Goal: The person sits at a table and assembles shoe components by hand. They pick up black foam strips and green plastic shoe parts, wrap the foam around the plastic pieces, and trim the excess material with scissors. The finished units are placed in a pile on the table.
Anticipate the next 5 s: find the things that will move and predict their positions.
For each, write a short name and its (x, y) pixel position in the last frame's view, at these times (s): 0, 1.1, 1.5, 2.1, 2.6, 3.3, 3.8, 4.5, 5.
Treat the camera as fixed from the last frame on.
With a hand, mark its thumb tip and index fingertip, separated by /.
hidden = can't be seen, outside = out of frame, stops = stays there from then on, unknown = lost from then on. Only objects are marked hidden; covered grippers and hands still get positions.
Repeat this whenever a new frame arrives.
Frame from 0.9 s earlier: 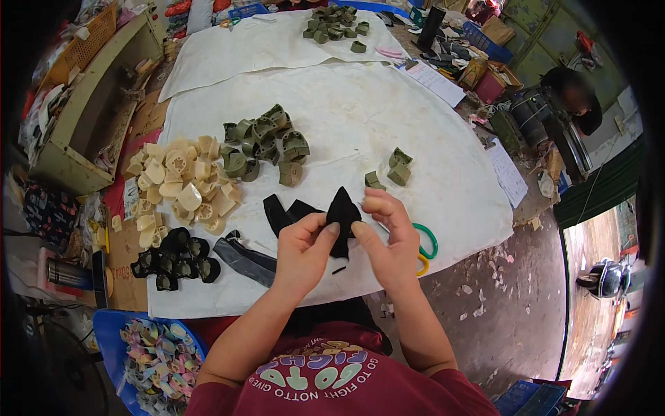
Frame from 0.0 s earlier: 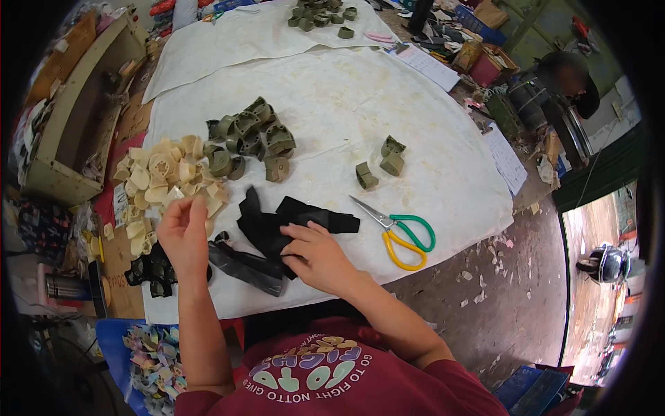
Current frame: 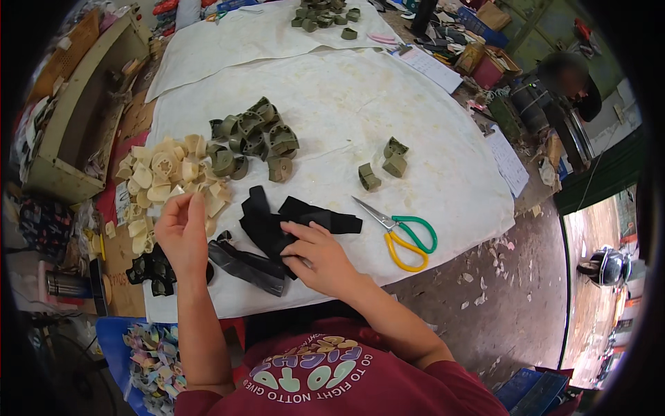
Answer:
black foam strip: (269, 235) (327, 241) (291, 272) (269, 279) (276, 274) (289, 263) (306, 237) (311, 240) (330, 251)
green plastic shoe heel: (369, 177) (292, 229) (239, 260) (246, 267) (246, 267) (247, 271) (257, 285) (263, 271) (256, 277)
left hand: (199, 198)/(201, 200) (290, 244)/(286, 191) (243, 270)/(243, 238) (238, 271)/(236, 230) (265, 288)/(233, 231) (264, 281)/(221, 231) (283, 301)/(222, 247) (279, 292)/(251, 236) (275, 288)/(255, 257)
right hand: (292, 261)/(289, 253) (332, 228)/(324, 224) (295, 265)/(288, 253) (273, 274)/(265, 237) (276, 269)/(269, 235) (273, 318)/(268, 281) (299, 266)/(285, 254) (294, 266)/(286, 244) (296, 271)/(298, 256)

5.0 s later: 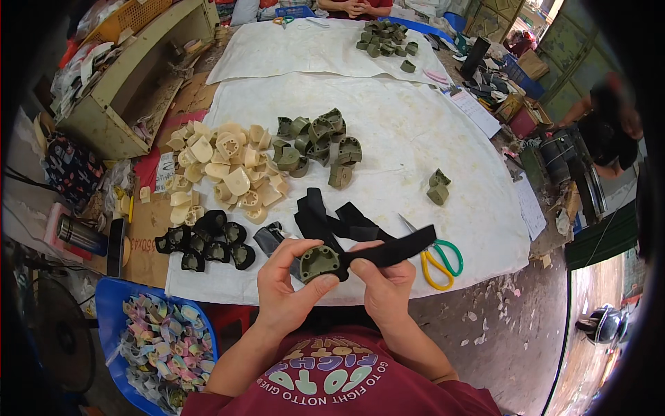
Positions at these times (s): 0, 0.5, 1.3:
black foam strip: (389, 252) (369, 241) (389, 263)
green plastic shoe heel: (319, 263) (317, 259) (307, 253)
left hand: (332, 277)/(319, 246) (333, 273)/(318, 243) (322, 264)/(308, 240)
right hand: (354, 265)/(359, 253) (353, 272)/(353, 243) (336, 269)/(339, 260)

